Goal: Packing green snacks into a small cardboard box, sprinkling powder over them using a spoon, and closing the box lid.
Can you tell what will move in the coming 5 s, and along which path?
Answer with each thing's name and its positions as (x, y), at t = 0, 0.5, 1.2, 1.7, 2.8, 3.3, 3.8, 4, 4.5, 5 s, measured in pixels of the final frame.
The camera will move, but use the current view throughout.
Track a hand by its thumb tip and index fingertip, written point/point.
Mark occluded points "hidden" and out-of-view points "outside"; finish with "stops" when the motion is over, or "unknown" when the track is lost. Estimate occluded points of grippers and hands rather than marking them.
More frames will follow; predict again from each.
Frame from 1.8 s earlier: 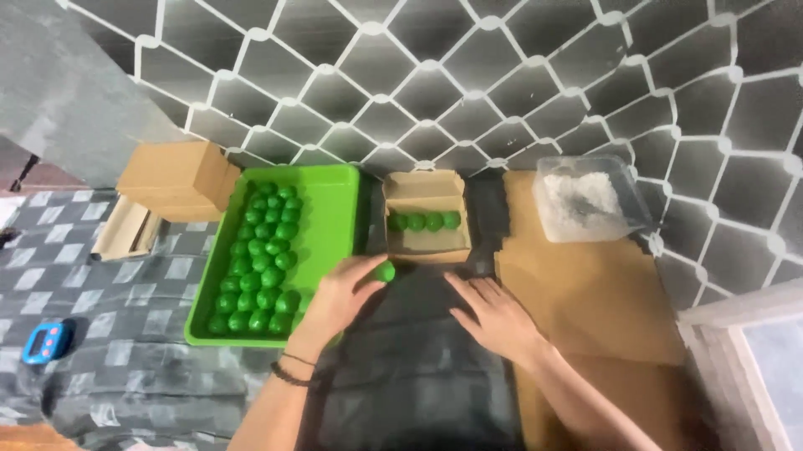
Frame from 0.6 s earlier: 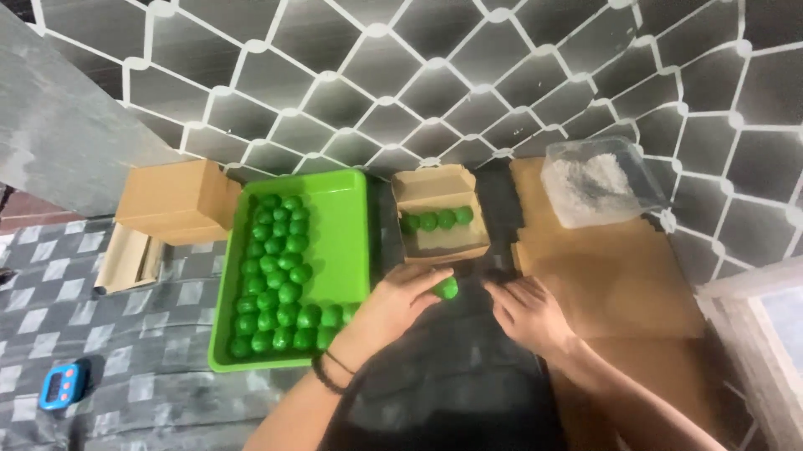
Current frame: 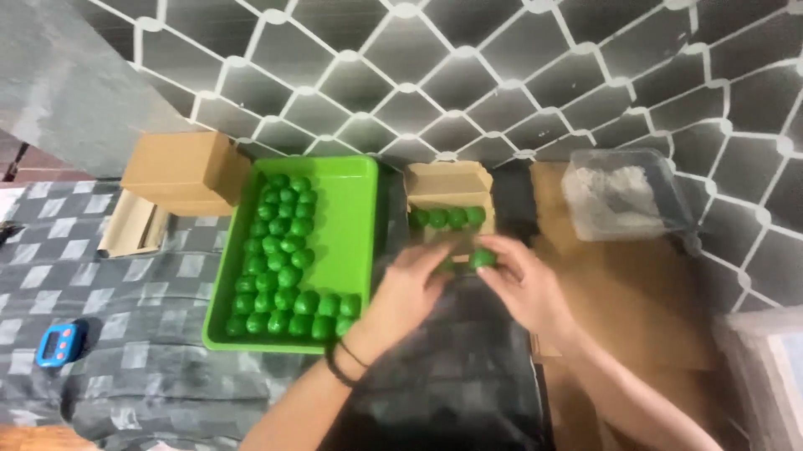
small cardboard box with hinged lid: (449, 213) (449, 213) (449, 213) (449, 213) (449, 213) (449, 213) (449, 213) (449, 213) (447, 223) (448, 234)
round green snack: (482, 259) (461, 207) (452, 217) (450, 222) (463, 215) (451, 217) (452, 226) (460, 226) (447, 221) (447, 221)
round green snack: (447, 264) (443, 217) hidden hidden hidden (437, 223) (438, 229) (443, 228) (439, 215) (439, 215)
left hand: (460, 274)/(468, 242) (442, 237)/(452, 216) (426, 214)/(431, 215) (416, 229)/(422, 235) (427, 224)/(432, 225) (418, 226)/(424, 233) (415, 229)/(421, 240) (422, 231)/(425, 234) (408, 242)/(399, 246) (403, 197)/(404, 208)
right hand: (479, 275)/(481, 242) (476, 239)/(468, 213) (465, 238)/(470, 233) (458, 247)/(467, 233) (467, 245)/(465, 235) (469, 247)/(473, 237) (461, 245)/(469, 234) (468, 244)/(473, 234) (487, 225)/(498, 215) (463, 280)/(457, 269)

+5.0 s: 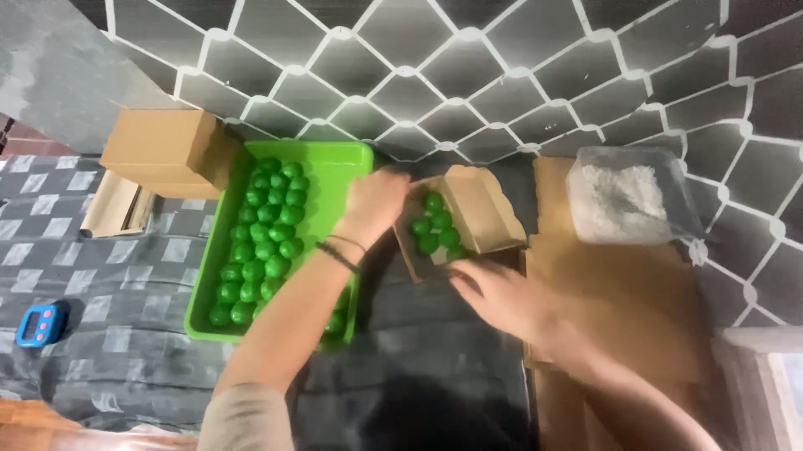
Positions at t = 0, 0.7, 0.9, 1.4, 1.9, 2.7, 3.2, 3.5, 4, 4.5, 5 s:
small cardboard box with hinged lid: (447, 228) (451, 222) (451, 214) (474, 235) (474, 239) (475, 237) (481, 241) stops
metal spoon: (656, 222) (656, 222) (656, 222) (656, 222) (656, 222) (656, 222) (656, 222) (657, 216) (659, 206) (671, 191) (678, 195)
round green snack: (428, 243) (428, 243) (428, 243) (428, 243) (428, 243) (451, 250) (456, 252) stops
left hand: (401, 188)/(402, 199) (398, 210)/(394, 188) (398, 210)/(394, 190) (424, 207)/(426, 195) (438, 208)/(423, 194) (441, 208)/(429, 194) (436, 202)/(431, 196) (432, 199)/(426, 195) (433, 202)/(433, 195) stops
right hand: (458, 280)/(453, 267) (497, 267)/(492, 246) (500, 264)/(499, 251) (518, 292)/(520, 282) (473, 263)/(470, 251) (459, 259)/(445, 233) (460, 256)/(446, 228) (622, 206)/(621, 193) (696, 214)/(690, 210) (707, 188)/(693, 196) (728, 201)/(715, 202)

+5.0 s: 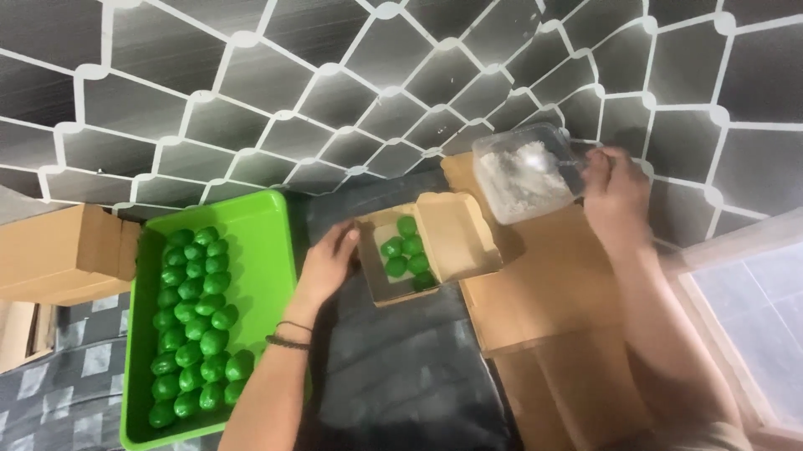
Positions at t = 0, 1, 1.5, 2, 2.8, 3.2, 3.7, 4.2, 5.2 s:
metal spoon: (561, 162) (550, 189) (544, 189) (544, 192) (564, 187) (568, 187) (567, 187) (559, 186) (415, 247)
left hand: (357, 227)/(353, 222) (355, 226)/(349, 225) (357, 227)/(349, 226) (357, 225)/(347, 225) (355, 230)/(346, 222) (356, 231)/(349, 221) (356, 230)/(350, 221) (356, 231)/(354, 224) (340, 225)/(342, 215)
right hand: (602, 155)/(593, 159) (581, 180)/(575, 186) (563, 187)/(563, 189) (567, 191)/(561, 194) (604, 190)/(597, 191) (608, 192)/(602, 193) (606, 192)/(600, 193) (597, 190)/(592, 191) (448, 233)/(444, 238)

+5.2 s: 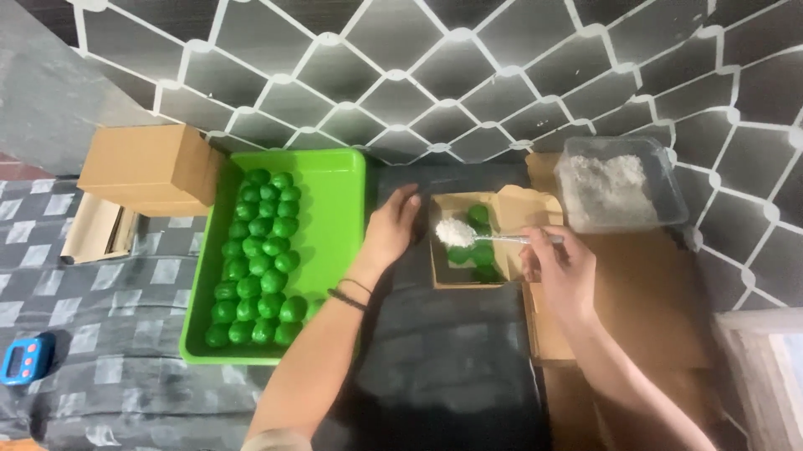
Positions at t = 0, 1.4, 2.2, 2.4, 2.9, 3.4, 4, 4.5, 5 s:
metal spoon: (498, 238) (444, 221) (444, 220) (444, 218) (453, 226) (458, 227) (452, 221) (454, 240) (498, 217)
right hand: (532, 232)/(525, 236) (446, 217)/(448, 215) (450, 213)/(448, 211) (460, 212)/(457, 208) (471, 231)/(462, 227) (475, 233)/(468, 226) (468, 223)/(462, 216) (472, 240)/(461, 236) (529, 216)/(528, 212)

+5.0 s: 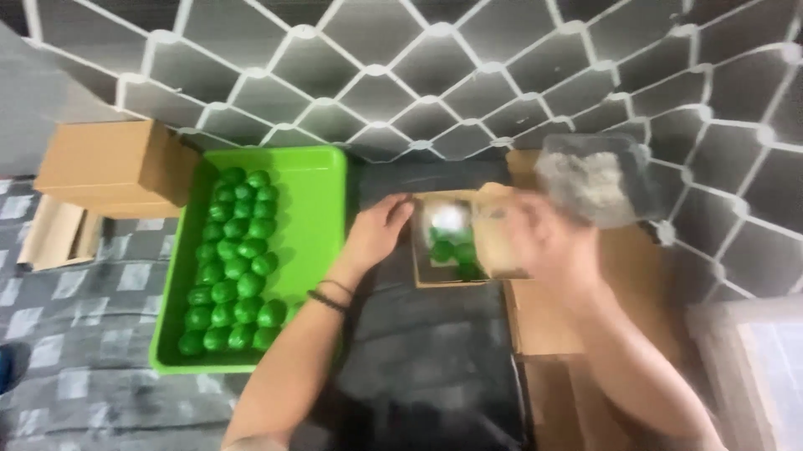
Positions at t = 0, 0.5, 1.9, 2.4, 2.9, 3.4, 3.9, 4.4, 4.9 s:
metal spoon: (483, 215) (614, 174) (493, 241) (454, 263) (565, 212) (618, 215) stops
left hand: (412, 203)/(409, 197) (415, 203)/(411, 200) (413, 205)/(408, 198) (415, 207)/(412, 198) (412, 207)/(413, 192) (418, 209)/(412, 209) (408, 255)/(396, 260) (412, 196)/(397, 194) (401, 214)/(396, 191)
right hand: (514, 214)/(513, 210) (644, 172)/(642, 174) (539, 227)/(532, 233) (462, 269)/(457, 264) (619, 202)/(604, 208) (643, 226)/(652, 209) (497, 275)/(504, 252) (493, 203)/(488, 208) (495, 214)/(505, 203)

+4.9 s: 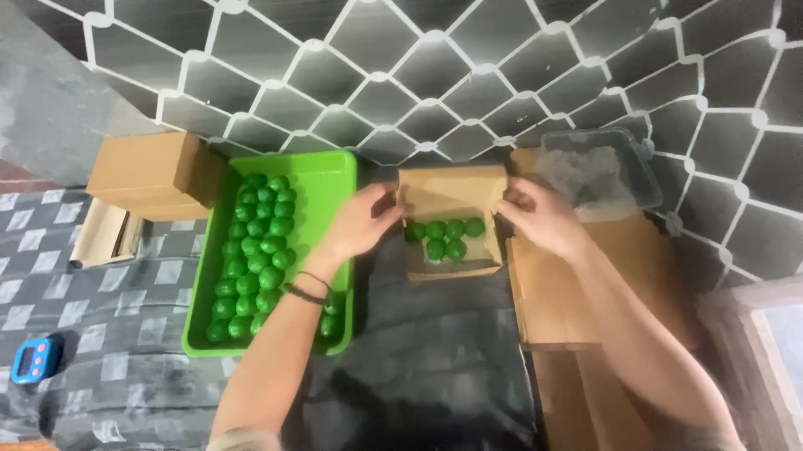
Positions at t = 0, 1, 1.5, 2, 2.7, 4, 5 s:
small cardboard box with hinged lid: (452, 231) (451, 241) (442, 216) (444, 217) (442, 216) (445, 216) (376, 182)
left hand: (403, 206)/(399, 187) (416, 260)/(409, 230) (410, 250)/(408, 204) (417, 252)/(411, 206) (420, 264)/(407, 211) (425, 202)/(403, 195) (346, 193)/(313, 193)
right hand: (492, 205)/(503, 195) (512, 284)/(496, 238) (487, 246)/(475, 207) (483, 248)/(469, 216) (467, 252)/(468, 215) (468, 212)/(492, 200) (463, 209)/(470, 179)

